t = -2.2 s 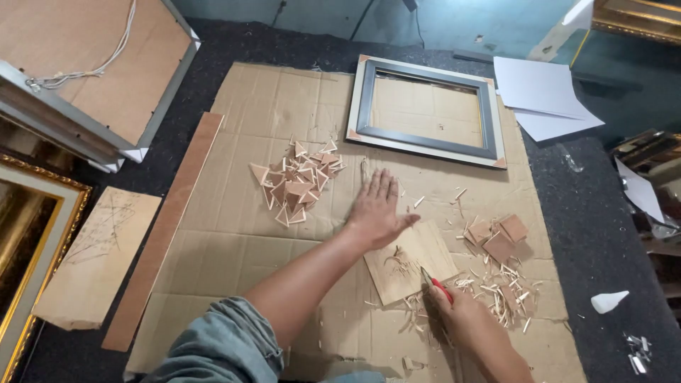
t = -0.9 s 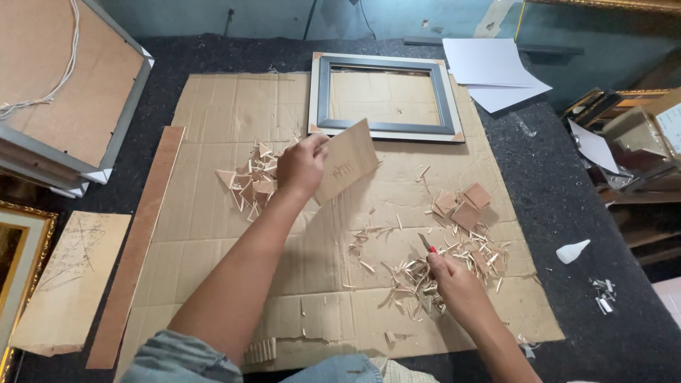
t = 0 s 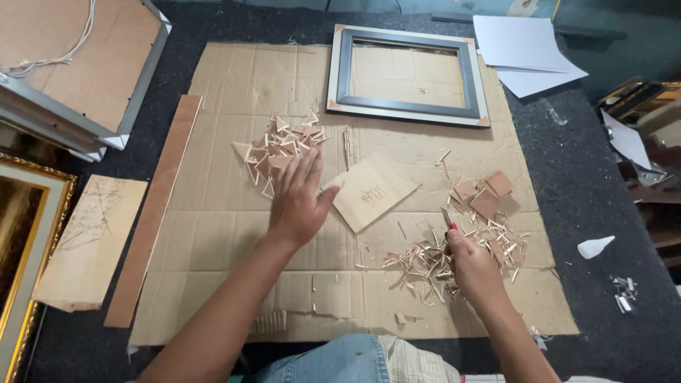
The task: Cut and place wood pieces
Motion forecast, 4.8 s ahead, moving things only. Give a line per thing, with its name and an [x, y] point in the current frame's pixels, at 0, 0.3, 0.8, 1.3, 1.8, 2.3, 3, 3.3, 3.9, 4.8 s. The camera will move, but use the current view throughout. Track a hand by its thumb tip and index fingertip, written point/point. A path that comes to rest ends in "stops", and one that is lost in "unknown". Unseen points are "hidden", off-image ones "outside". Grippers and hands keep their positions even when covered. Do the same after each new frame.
red utility knife: [451, 226] [470, 237] [522, 259] [543, 245] [544, 223] [527, 217] [453, 248] [416, 224] [393, 202] [391, 198]
small pale plywood cutting board: [371, 190] [371, 190] [371, 190] [389, 206] [396, 224] stops
pile of wood shavings: [450, 259] [450, 259] [497, 257] [491, 251] stops
small brown wood piece: hidden hidden hidden hidden [502, 199] [499, 194] [395, 218] [388, 206] hidden hidden
left hand: [337, 187]/[320, 153] [354, 294]/[323, 242] [484, 277]/[461, 217] [430, 237]/[419, 203] [509, 219]/[504, 178] [500, 206]/[506, 183] [384, 232]/[385, 223] [381, 212]/[376, 211] [383, 210]/[380, 208] [381, 206]/[376, 206]
right hand: [451, 235]/[444, 260] [473, 244]/[467, 276] [525, 262]/[513, 288] [549, 249]/[533, 274] [546, 220]/[532, 243] [532, 221]/[515, 242] [457, 254]/[440, 259] [412, 231]/[405, 243] [383, 204]/[387, 211] [386, 199]/[389, 209]

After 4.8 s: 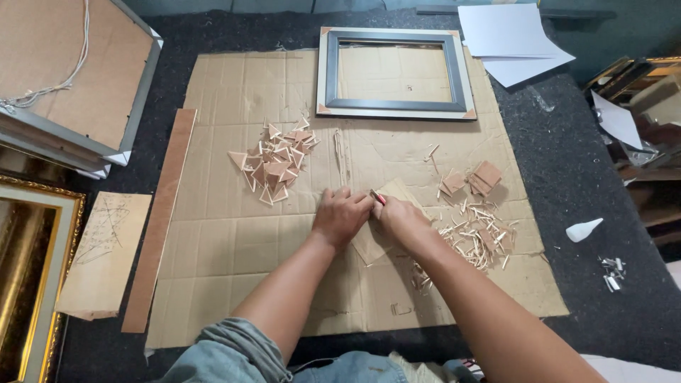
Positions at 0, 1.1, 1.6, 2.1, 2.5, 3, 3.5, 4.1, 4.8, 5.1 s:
red utility knife: [379, 198] [408, 245] [407, 245] [425, 239] [417, 204] [391, 193] [382, 197] [389, 215] [413, 252] [436, 223]
left hand: [370, 207]/[365, 206] [373, 213]/[373, 201] [369, 204]/[372, 191] [374, 211]/[369, 213] [375, 208]/[369, 211] [374, 205]/[368, 210] [376, 208]/[369, 208] [378, 209]/[371, 203] [376, 212]/[379, 201] [373, 207]/[372, 205]
right hand: [374, 199]/[379, 208] [402, 254]/[414, 262] [402, 258]/[411, 267] [417, 227]/[414, 244] [410, 209]/[409, 200] [379, 198]/[390, 212] [379, 204]/[391, 211] [385, 221]/[398, 231] [406, 264]/[420, 271] [415, 243]/[421, 243]

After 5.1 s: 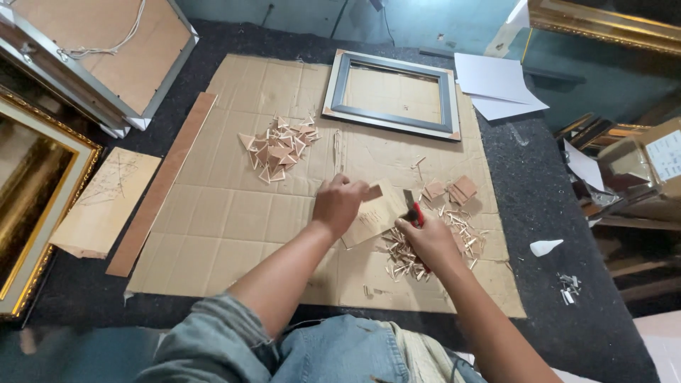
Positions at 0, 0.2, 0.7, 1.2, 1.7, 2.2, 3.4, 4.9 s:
red utility knife: [415, 211] [414, 198] [394, 199] [398, 216] [405, 193] [412, 204] [376, 216] [371, 214]
small brown wood piece: [372, 193] [383, 198] [378, 204] [376, 195] [368, 199] [352, 189] [355, 213] [354, 214]
left hand: [362, 197]/[361, 196] [374, 191]/[375, 199] [373, 206]/[368, 211] [378, 187]/[378, 196] [370, 195]/[366, 205] [349, 186]/[349, 188] [349, 208]/[351, 216] [350, 209]/[354, 219]
right hand: [395, 225]/[400, 229] [395, 209]/[400, 202] [380, 213]/[386, 220] [386, 193]/[398, 206] [382, 195]/[385, 198] [396, 195]/[399, 210] [373, 216]/[383, 234] [366, 216]/[380, 231]

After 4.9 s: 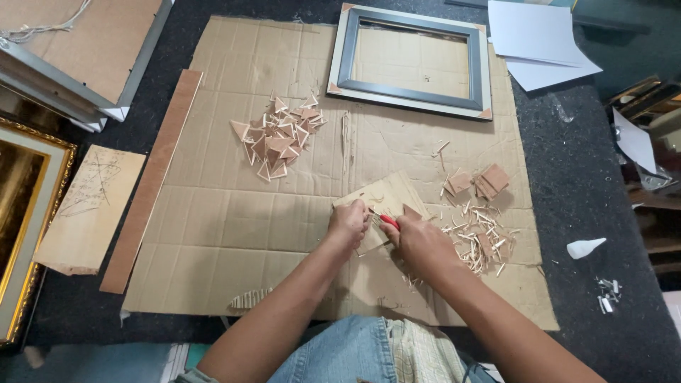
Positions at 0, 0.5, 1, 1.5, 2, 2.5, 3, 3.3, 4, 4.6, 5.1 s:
red utility knife: [387, 220] [386, 211] [421, 204] [419, 206] [384, 207] [387, 232] stops
small brown wood piece: [367, 213] [368, 210] [379, 210] [385, 205] [362, 206] [360, 215] stops
left hand: [363, 207]/[367, 219] [363, 206]/[364, 219] [397, 219]/[386, 222] [381, 210]/[378, 210] [361, 200]/[365, 215] [356, 206]/[363, 214] stops
right hand: [382, 225]/[397, 238] [387, 211]/[392, 241] [397, 207]/[403, 218] [398, 205]/[401, 221] [385, 213]/[384, 232] [383, 235]/[392, 249] stops

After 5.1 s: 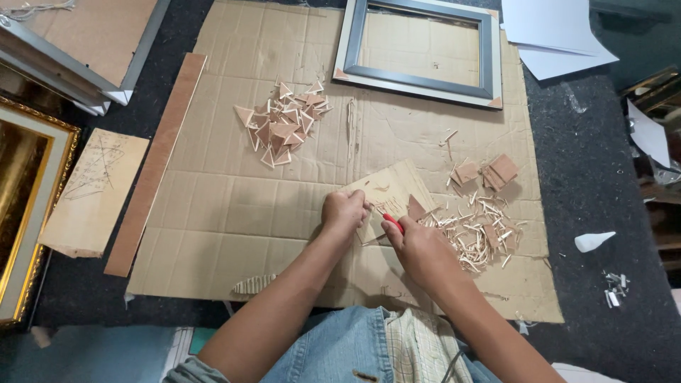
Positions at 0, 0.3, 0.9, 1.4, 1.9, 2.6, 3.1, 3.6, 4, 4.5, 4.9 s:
red utility knife: [390, 220] [390, 221] [390, 214] [391, 216] [388, 214] [393, 216] [424, 228] [441, 213] [425, 220] [439, 234] [436, 267]
small brown wood piece: [368, 205] [368, 205] [369, 204] [370, 206] [370, 206] [369, 205] [345, 183] [320, 184] [304, 196] [289, 136] [282, 148]
left hand: [361, 196]/[369, 205] [362, 197]/[370, 206] [363, 197]/[370, 206] [360, 193]/[368, 206] [363, 195]/[371, 206] [361, 197]/[369, 206] [344, 186]/[348, 196] [306, 211]/[328, 200] [287, 224]/[313, 221] [271, 147]/[282, 128] [267, 177]/[277, 162]
right hand: [387, 225]/[399, 240] [383, 237]/[398, 242] [385, 215]/[394, 233] [386, 215]/[398, 235] [382, 218]/[392, 236] [386, 217]/[396, 236] [429, 226]/[424, 258] [443, 206]/[444, 237] [428, 214]/[436, 242] [444, 231]/[438, 257] [447, 266]/[424, 286]

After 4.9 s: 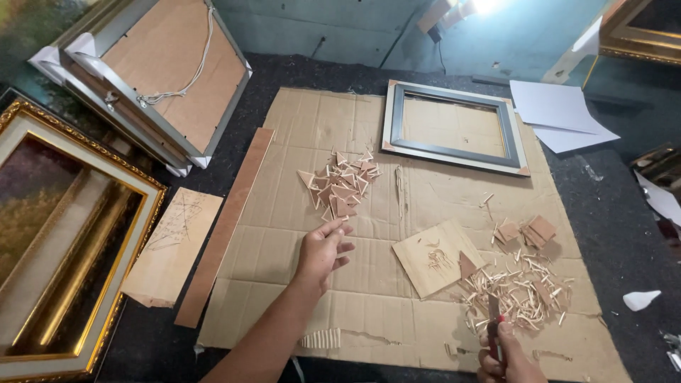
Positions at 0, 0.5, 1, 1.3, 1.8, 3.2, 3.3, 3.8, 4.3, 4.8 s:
red utility knife: [495, 322] [479, 329] [493, 282] [485, 254] [478, 256] [440, 270] [440, 271] [444, 261] [460, 254] [451, 263]
small brown wood triangle: [466, 266] [466, 266] [466, 266] [467, 260] hidden [412, 261] [413, 262] [406, 257] [434, 261] [413, 260]
left hand: [340, 232]/[346, 219] [366, 238]/[368, 228] [399, 280]/[391, 269] [438, 289]/[420, 278] [472, 292]/[455, 282] [419, 262]/[415, 264] [420, 263]/[414, 265] [414, 254]/[409, 250] [439, 264]/[438, 264] [415, 258]/[416, 257]
right hand: [506, 321]/[484, 343] [485, 324]/[470, 349] [475, 289]/[484, 312] [474, 268]/[487, 270] [469, 274]/[484, 269] [440, 277]/[446, 294] [440, 277]/[449, 294] [444, 268]/[446, 295] [446, 266]/[449, 278] [451, 270]/[452, 284]

